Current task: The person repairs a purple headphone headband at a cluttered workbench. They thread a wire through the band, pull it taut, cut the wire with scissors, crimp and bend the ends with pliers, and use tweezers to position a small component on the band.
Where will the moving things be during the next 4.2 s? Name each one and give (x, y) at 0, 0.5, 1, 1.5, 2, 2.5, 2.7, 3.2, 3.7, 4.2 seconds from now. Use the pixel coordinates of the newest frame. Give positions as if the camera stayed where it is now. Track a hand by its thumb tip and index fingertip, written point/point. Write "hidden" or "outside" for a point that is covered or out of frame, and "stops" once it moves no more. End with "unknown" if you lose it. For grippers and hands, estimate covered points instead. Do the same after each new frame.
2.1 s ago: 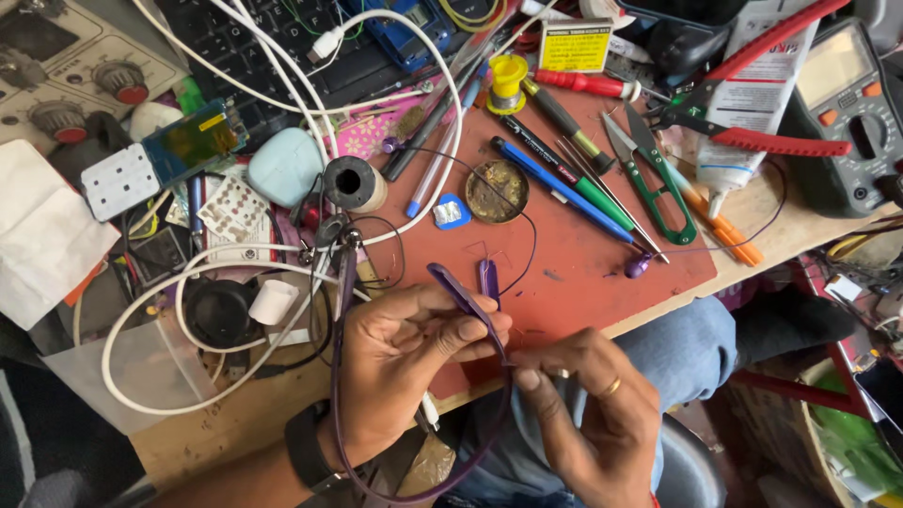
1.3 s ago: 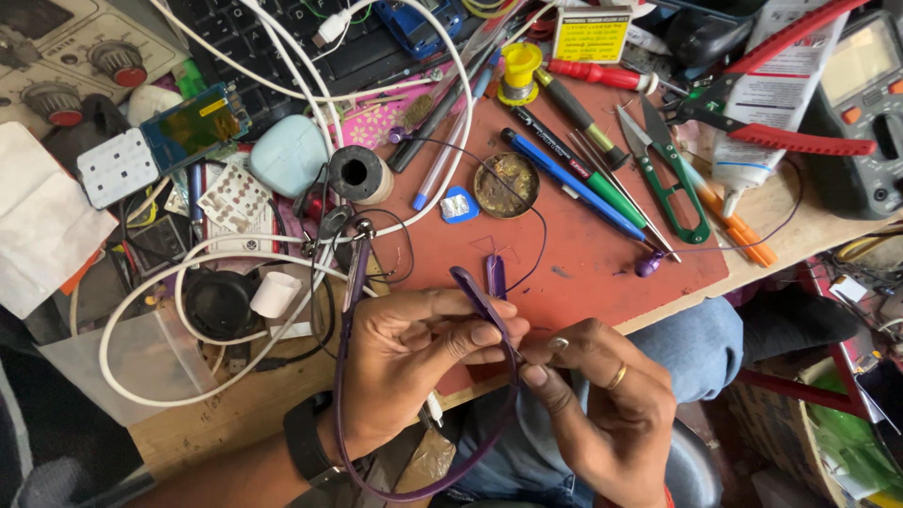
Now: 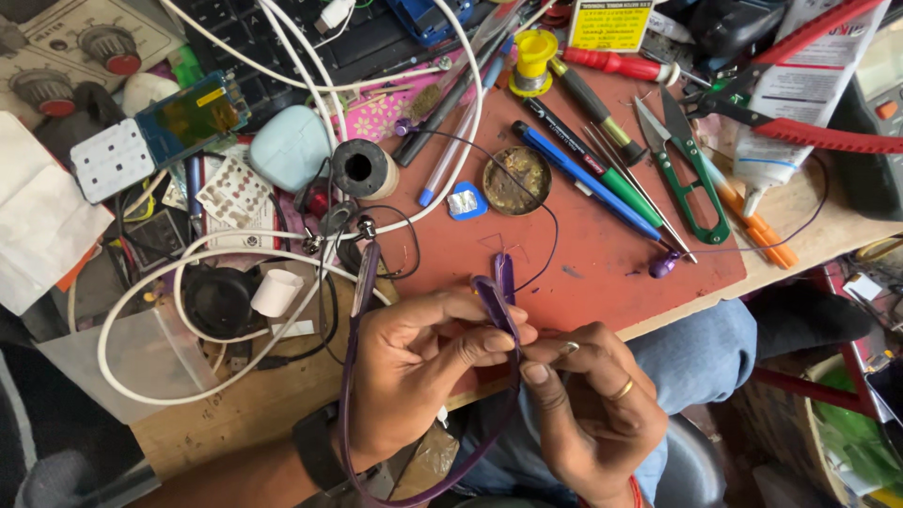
open metal safety pin: (553, 353) (551, 358) (550, 361) (539, 366) (550, 366) (541, 362) (545, 362) (545, 352) (548, 359) (551, 361)
left hand: (497, 338)/(508, 330) (493, 339)/(501, 331) (493, 341)/(501, 327) (479, 326)/(487, 306) (495, 339)/(504, 323) (489, 348)/(497, 331) (491, 349)/(500, 332) (489, 336)/(499, 326) (482, 328)/(497, 317) (495, 346)/(504, 327)
right hand: (529, 359)/(546, 352) (526, 364)/(541, 355) (524, 364)/(541, 348) (525, 364)/(536, 344) (532, 367)/(549, 351) (515, 353)/(538, 350) (516, 356)/(534, 355) (522, 353)/(538, 343) (523, 356)/(532, 339) (525, 355)/(544, 350)

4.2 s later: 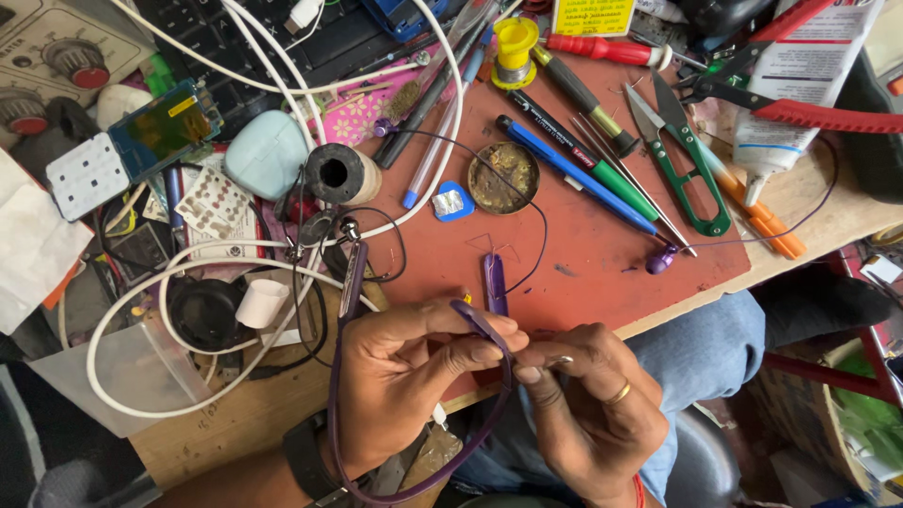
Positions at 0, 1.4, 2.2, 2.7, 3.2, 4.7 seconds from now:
open metal safety pin: (547, 363) (550, 355) (559, 350) (560, 350) (556, 351) (558, 343)

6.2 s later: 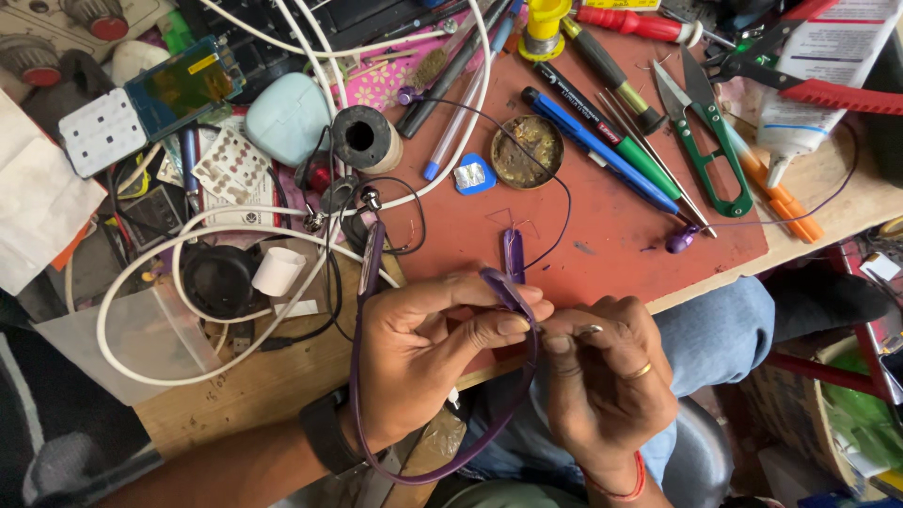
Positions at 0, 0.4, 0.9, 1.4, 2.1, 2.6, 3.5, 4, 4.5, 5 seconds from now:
left hand: (513, 323)/(523, 304) (514, 326)/(532, 302) (513, 326)/(528, 303) (513, 325)/(524, 305) (509, 324)/(524, 301) (501, 313)/(518, 275) (513, 317)/(524, 286) (513, 317)/(521, 290) (521, 317)/(531, 296) (509, 321)/(524, 300)
right hand: (550, 324)/(581, 318) (548, 319)/(568, 318) (549, 325)/(580, 318) (557, 320)/(566, 321) (544, 318)/(561, 318) (540, 326)/(564, 323) (542, 322)/(561, 321) (546, 327)/(562, 323) (549, 323)/(569, 322) (553, 318)/(570, 320)

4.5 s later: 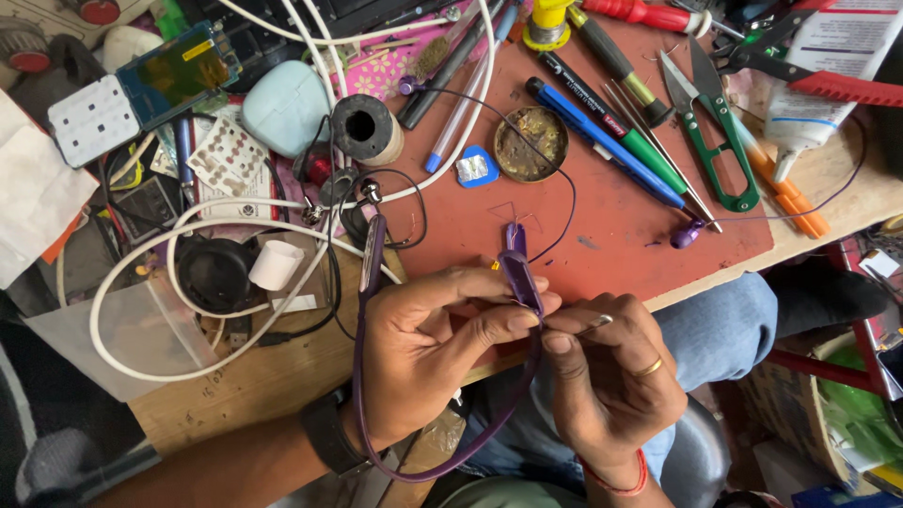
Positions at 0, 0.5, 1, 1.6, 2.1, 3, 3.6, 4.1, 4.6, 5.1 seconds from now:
left hand: (524, 318)/(533, 297) (511, 322)/(526, 301) (519, 332)/(528, 305) (515, 327)/(527, 306) (517, 333)/(532, 308) (505, 319)/(523, 304) (517, 326)/(533, 300) (513, 325)/(529, 299) (516, 330)/(530, 308) (518, 335)/(533, 314)

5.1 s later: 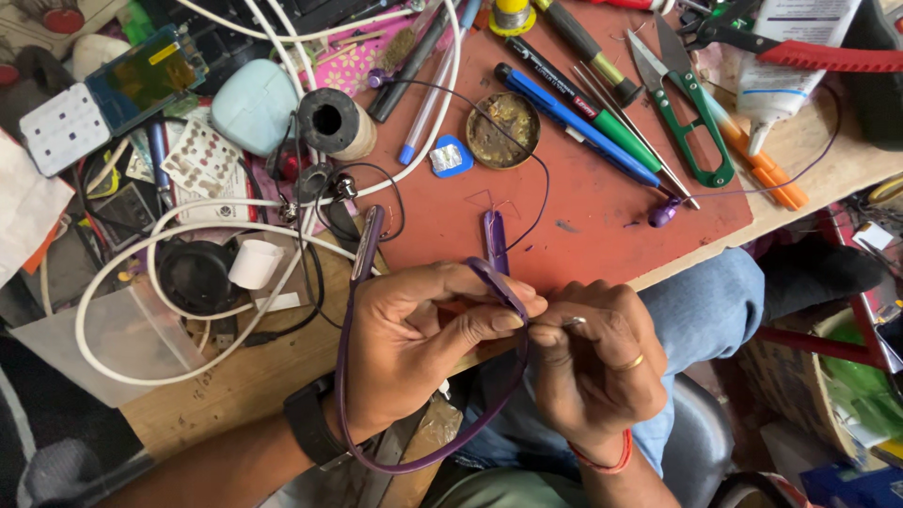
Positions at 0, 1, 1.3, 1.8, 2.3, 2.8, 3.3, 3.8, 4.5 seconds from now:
purple headphone neckband: (522, 357) (523, 360) (521, 355) (521, 355) (520, 354) (519, 355) (522, 354) (515, 342) (509, 343)
open metal safety pin: (559, 323) (565, 324) (560, 325) (560, 322) (568, 320) (568, 320) (567, 318) (609, 220) (612, 225)
long steel tweezers: (636, 135) (636, 135) (636, 135) (636, 135) (636, 135) (636, 135) (636, 135) (636, 135) (613, 113)
left hand: (504, 322)/(518, 300) (507, 318)/(518, 297) (498, 311)/(512, 292) (498, 318)/(514, 293) (497, 311)/(513, 285) (496, 312)/(512, 285) (501, 311)/(514, 285) (496, 298)/(506, 270) (505, 301)/(513, 272)
right hand: (532, 314)/(561, 314) (537, 316)/(569, 314) (540, 302)/(558, 309) (534, 314)/(564, 319) (538, 318)/(560, 311) (538, 320)/(562, 312) (542, 315)/(554, 312) (611, 244)/(627, 226) (665, 156)/(665, 149)

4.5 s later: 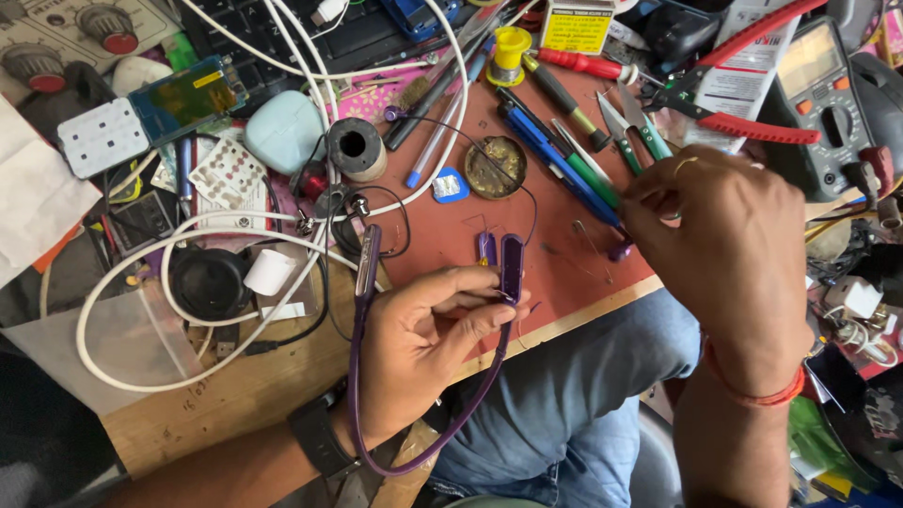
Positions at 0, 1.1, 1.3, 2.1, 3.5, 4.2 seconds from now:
long steel tweezers: (590, 161) (707, 338) (660, 364) (643, 379) (622, 407) (645, 391)
right hand: (631, 198)/(631, 193) (625, 313)/(662, 310) (579, 336)/(622, 336) (562, 334)/(599, 336) (546, 373)/(586, 359) (572, 361)/(592, 363)

